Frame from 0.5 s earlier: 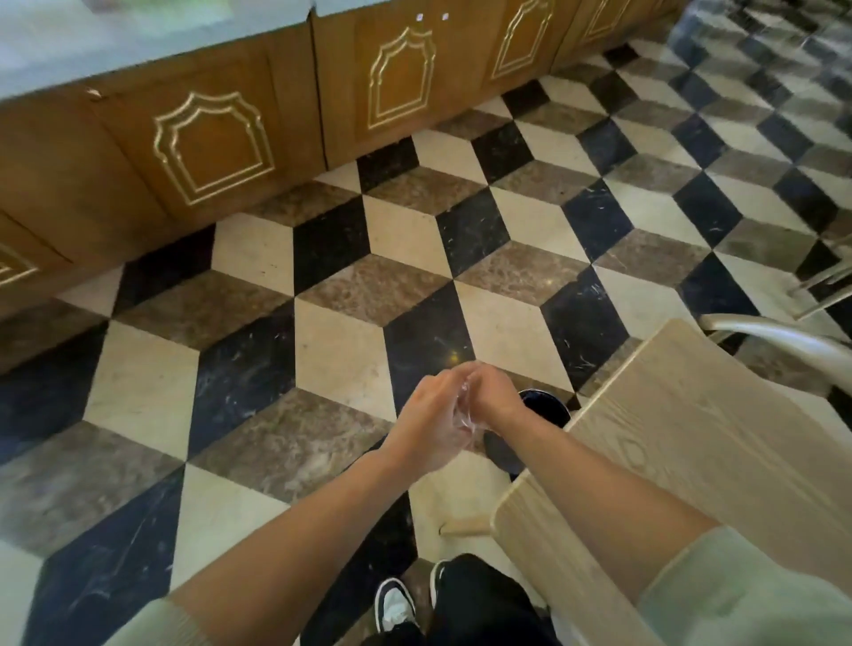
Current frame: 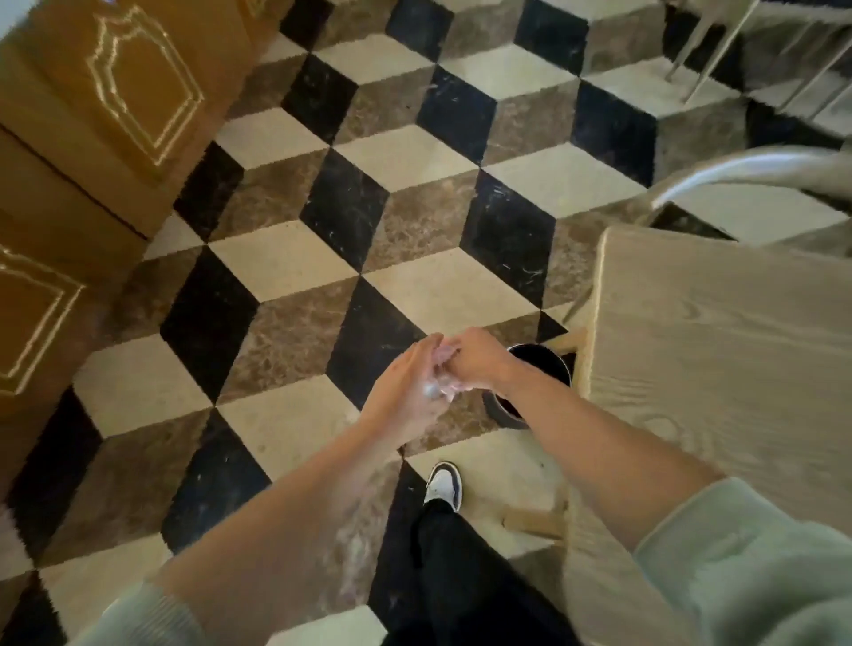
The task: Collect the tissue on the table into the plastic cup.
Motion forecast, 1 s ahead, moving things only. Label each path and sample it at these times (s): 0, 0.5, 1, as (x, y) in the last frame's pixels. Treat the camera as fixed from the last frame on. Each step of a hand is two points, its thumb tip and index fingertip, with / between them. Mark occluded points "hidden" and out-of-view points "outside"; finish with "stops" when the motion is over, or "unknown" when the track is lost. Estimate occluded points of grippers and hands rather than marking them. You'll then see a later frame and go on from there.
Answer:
clear plastic cup with tissue: (443, 380) (530, 308) (544, 322)
left hand: (454, 398)/(442, 337) (536, 321)/(554, 248) (515, 248)/(531, 232)
right hand: (440, 357)/(446, 374) (548, 302)/(534, 307) (548, 346)/(550, 357)

